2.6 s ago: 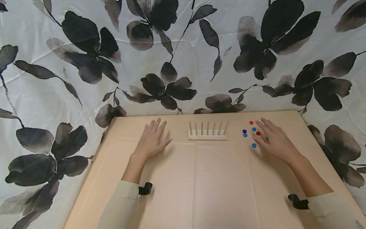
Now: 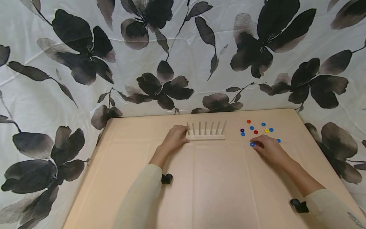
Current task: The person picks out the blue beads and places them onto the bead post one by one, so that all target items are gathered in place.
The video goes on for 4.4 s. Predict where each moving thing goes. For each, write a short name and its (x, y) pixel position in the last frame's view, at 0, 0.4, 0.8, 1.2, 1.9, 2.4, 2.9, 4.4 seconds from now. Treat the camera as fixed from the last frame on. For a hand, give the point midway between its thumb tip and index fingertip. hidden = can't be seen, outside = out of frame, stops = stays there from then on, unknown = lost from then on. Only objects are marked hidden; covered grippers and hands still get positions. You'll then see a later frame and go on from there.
blue bead: (252, 144) (252, 145) (252, 144) (250, 133) (232, 119) (212, 118) (196, 119) (187, 123)
right hand: (253, 145) (252, 146) (251, 145) (250, 134) (232, 120) (212, 120) (195, 120) (186, 124)

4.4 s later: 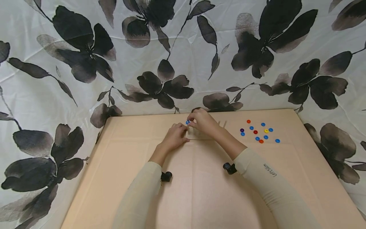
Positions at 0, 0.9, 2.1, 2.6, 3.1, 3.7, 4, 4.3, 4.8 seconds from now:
blue bead: (188, 122) (189, 134) stops
right hand: (187, 123) (197, 120) (242, 132) (242, 136) (242, 137) (242, 139) (242, 139) (243, 139) (239, 130)

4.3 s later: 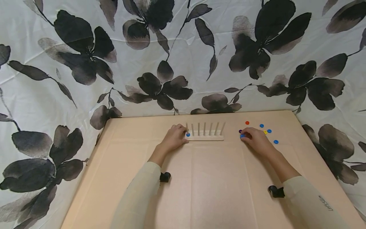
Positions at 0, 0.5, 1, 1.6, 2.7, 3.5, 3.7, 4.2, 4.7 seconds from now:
blue bead: (242, 135) (238, 127) (231, 119) (216, 118) (188, 121) (187, 123) (187, 123) (187, 123) (188, 132)
right hand: (241, 137) (237, 129) (231, 120) (214, 119) (187, 122) (185, 124) (185, 124) (186, 123) (190, 120)

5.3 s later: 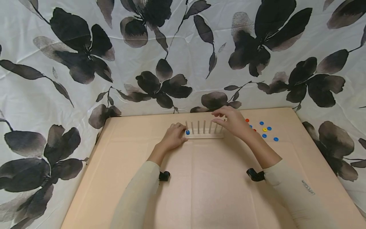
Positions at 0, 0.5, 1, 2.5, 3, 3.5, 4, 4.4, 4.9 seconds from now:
blue bead: (255, 137) (255, 137) (255, 137) (255, 135) (251, 131) (241, 125) (229, 113) (212, 112) (196, 114)
right hand: (212, 117) (242, 121) (253, 128) (254, 136) (250, 133) (240, 126) (227, 114) (211, 112) (193, 115)

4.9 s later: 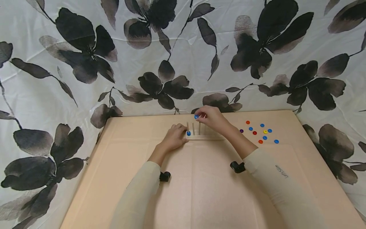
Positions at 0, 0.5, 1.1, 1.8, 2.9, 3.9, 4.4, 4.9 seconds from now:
blue bead: (197, 117) (189, 120) (187, 123) (187, 123) (188, 133) stops
right hand: (194, 118) (187, 121) (186, 123) (186, 123) (214, 122) (259, 135) (265, 140) (265, 142)

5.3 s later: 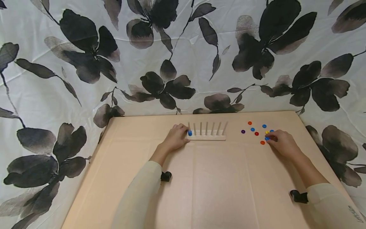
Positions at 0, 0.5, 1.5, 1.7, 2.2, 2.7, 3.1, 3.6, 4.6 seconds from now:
blue bead: (267, 139) (267, 139) (253, 123) (245, 120) (228, 115) (212, 117) (202, 118) (192, 119) (188, 124)
right hand: (267, 140) (267, 139) (253, 124) (246, 122) (227, 115) (212, 118) (201, 119) (191, 120) (187, 124)

